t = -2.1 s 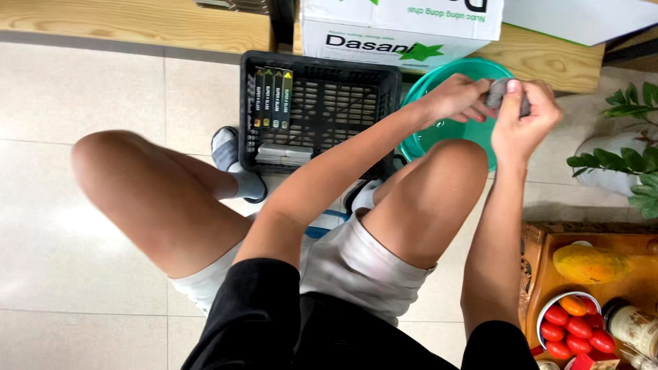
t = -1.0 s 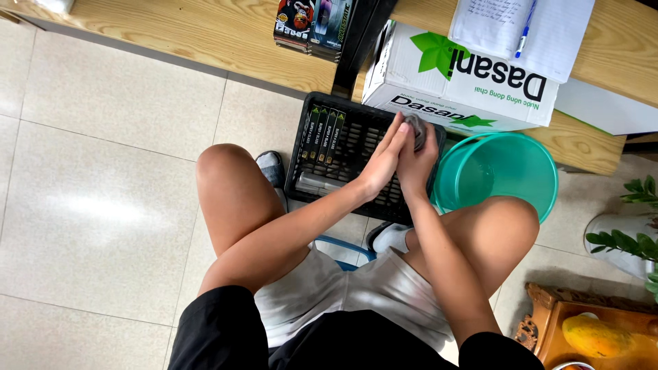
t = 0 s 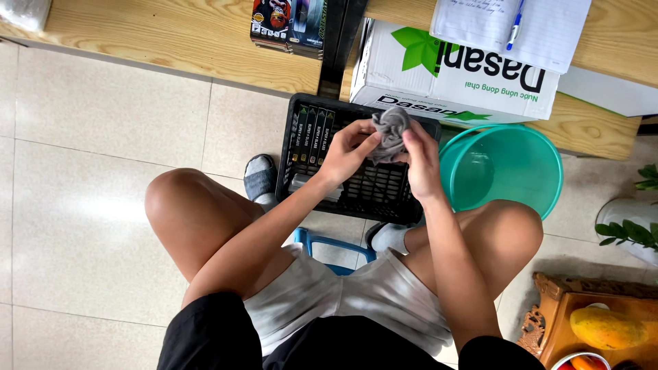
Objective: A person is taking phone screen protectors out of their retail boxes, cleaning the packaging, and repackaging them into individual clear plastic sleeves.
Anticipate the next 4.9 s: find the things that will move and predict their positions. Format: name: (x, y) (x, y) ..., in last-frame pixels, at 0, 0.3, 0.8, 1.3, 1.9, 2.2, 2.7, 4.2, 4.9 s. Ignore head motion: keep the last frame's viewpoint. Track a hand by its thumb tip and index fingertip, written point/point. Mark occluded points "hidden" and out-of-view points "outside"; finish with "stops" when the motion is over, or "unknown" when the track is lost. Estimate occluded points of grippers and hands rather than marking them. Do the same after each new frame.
grey cleaning cloth: (390, 135) (389, 132) (393, 138) (393, 152) (432, 135) (418, 128) (423, 150) (405, 117) (412, 115)
left hand: (384, 134)/(385, 125) (376, 132)/(374, 129) (379, 136)/(374, 126) (380, 130)/(384, 113) (393, 157)/(380, 138) (403, 164)/(406, 150) (406, 155)/(399, 148) (338, 98)/(327, 104) (338, 97)/(326, 83)
right hand: (404, 132)/(392, 119) (395, 138)/(400, 128) (424, 135)/(412, 123) (411, 144)/(396, 140) (459, 133)/(416, 119) (413, 139)/(403, 117) (451, 132)/(448, 158) (470, 118)/(459, 118) (471, 121)/(483, 116)

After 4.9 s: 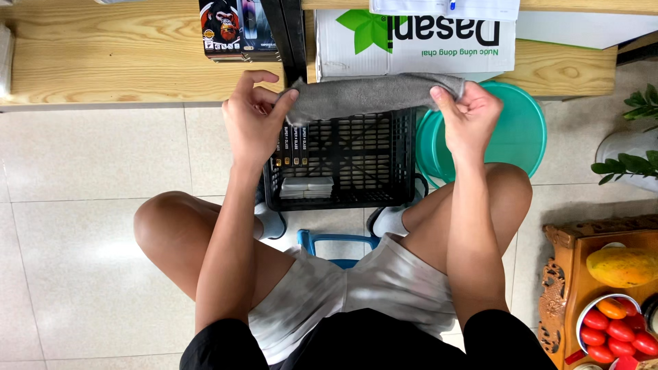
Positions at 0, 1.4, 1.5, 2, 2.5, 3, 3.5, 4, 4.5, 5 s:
grey cleaning cloth: (370, 97) (362, 92) (357, 96) (361, 96) (362, 103) (359, 119) (350, 94) (339, 116) (347, 104) (363, 95)
left hand: (292, 95)/(277, 85) (283, 85)/(271, 62) (274, 81)/(271, 65) (266, 75)/(272, 77) (261, 70)/(272, 74) (357, 120)/(354, 112) (350, 113)/(352, 99) (316, 95)/(322, 90) (335, 99)/(339, 91) (392, 151)/(392, 116)
right hand: (431, 90)/(441, 82) (444, 85)/(454, 76) (443, 85)/(448, 82) (458, 88)/(463, 83) (468, 84)/(470, 79) (363, 115)/(369, 107) (373, 117)/(360, 104) (377, 119)/(383, 120) (383, 100)/(389, 90) (420, 106)/(382, 92)

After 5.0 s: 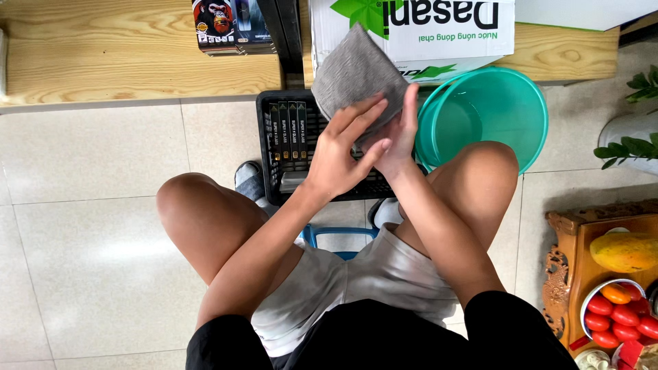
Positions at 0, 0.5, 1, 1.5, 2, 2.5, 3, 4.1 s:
grey cleaning cloth: (358, 82) (423, 64) (451, 72) (443, 75) (429, 73) (365, 130) (347, 110) (381, 93)
black and silver screen protector box: (301, 131) (301, 131) (301, 131) (299, 92) (308, 117) (269, 160) (268, 207) (313, 118)
left hand: (388, 138)/(388, 101) (392, 145)/(396, 120) (316, 147)/(302, 129) (321, 144)/(317, 129) (346, 133)/(338, 125) (277, 93)/(279, 80) (324, 107)/(340, 100) (334, 99)/(308, 65)
right hand: (417, 92)/(377, 79) (460, 73)/(420, 55) (502, 85)/(464, 51) (494, 91)/(460, 62) (483, 83)/(449, 58) (364, 156)/(360, 105) (335, 138)/(336, 91) (377, 118)/(361, 107)

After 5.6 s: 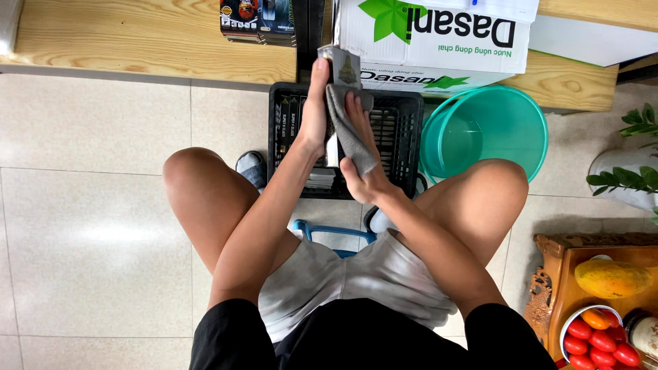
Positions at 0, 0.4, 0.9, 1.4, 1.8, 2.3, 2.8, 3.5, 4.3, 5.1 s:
grey cleaning cloth: (350, 125) (395, 74) (391, 118) (374, 114) (407, 77) (370, 114) (337, 158) (364, 120) (438, 109) (513, 125)
black and silver screen protector box: (339, 98) (364, 143) (327, 87) (338, 106) (372, 141) (328, 99) (302, 84) (342, 118) (364, 96) (349, 109)
left hand: (321, 64)/(340, 57) (372, 102)/(388, 98) (280, 55)/(312, 39) (334, 71)/(318, 59) (377, 103)/(366, 88) (302, 76)/(295, 90) (265, 65)/(257, 82) (358, 109)/(358, 108) (368, 104)/(359, 85) (352, 103)/(341, 90)
right hand: (344, 160)/(349, 106) (401, 93)/(410, 51) (396, 128)/(381, 115) (358, 134)/(357, 111) (404, 79)/(390, 81) (355, 134)/(381, 89) (336, 174)/(326, 144) (357, 140)/(349, 108) (441, 91)/(452, 94) (523, 107)/(532, 113)

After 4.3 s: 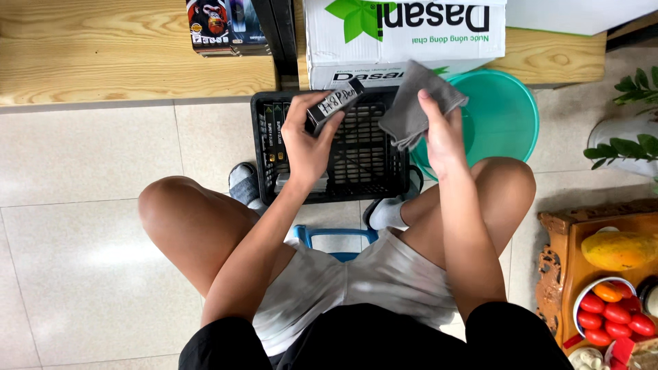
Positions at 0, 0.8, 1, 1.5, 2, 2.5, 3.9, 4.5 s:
grey cleaning cloth: (419, 103) (498, 110) (500, 129) (498, 128) (450, 132) stops
black and silver screen protector box: (334, 105) (321, 119) (326, 120) (331, 125) (344, 131) (334, 120) (325, 126) (313, 120)
stack of screen protectors in white sleeves: hidden hidden hidden hidden hidden hidden (337, 121) (321, 111)
left hand: (340, 111)/(328, 94) (323, 113)/(311, 100) (327, 115)/(315, 101) (333, 120)/(323, 106) (349, 126)/(329, 101) (342, 128)/(319, 90) (335, 149)/(327, 113) (342, 137)/(301, 84)
right hand: (416, 87)/(429, 88) (504, 92)/(514, 97) (539, 85)/(549, 120) (527, 95)/(533, 126) (534, 96)/(519, 82) (344, 125)/(344, 107) (342, 110)/(333, 102) (335, 138)/(339, 112)

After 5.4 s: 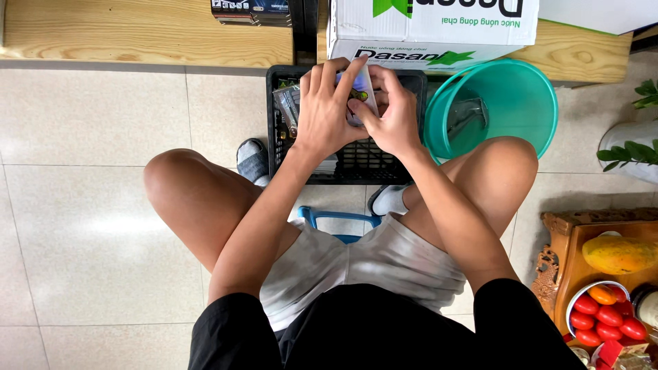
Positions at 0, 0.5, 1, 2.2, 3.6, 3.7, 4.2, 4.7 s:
black and silver screen protector box: (308, 105) (367, 41) (335, 43) (349, 124) (344, 135) stops
stack of screen protectors in white sleeves: (360, 90) hidden hidden (419, 53) (336, 57) (338, 59) (338, 60) (348, 51)
left hand: (366, 114)/(362, 59) (373, 88)/(297, 53) (363, 81)/(334, 52) (336, 125)/(349, 135) (318, 68)/(320, 89) (308, 62)/(321, 82) (316, 54)/(333, 62) (307, 46)/(338, 67)
right hand: (352, 103)/(363, 71) (400, 64)/(414, 39) (392, 66)/(397, 44) (465, 51)/(461, 48) (342, 98)/(346, 92) (349, 96)/(348, 88) (342, 104)/(341, 111) (354, 98)/(352, 106)

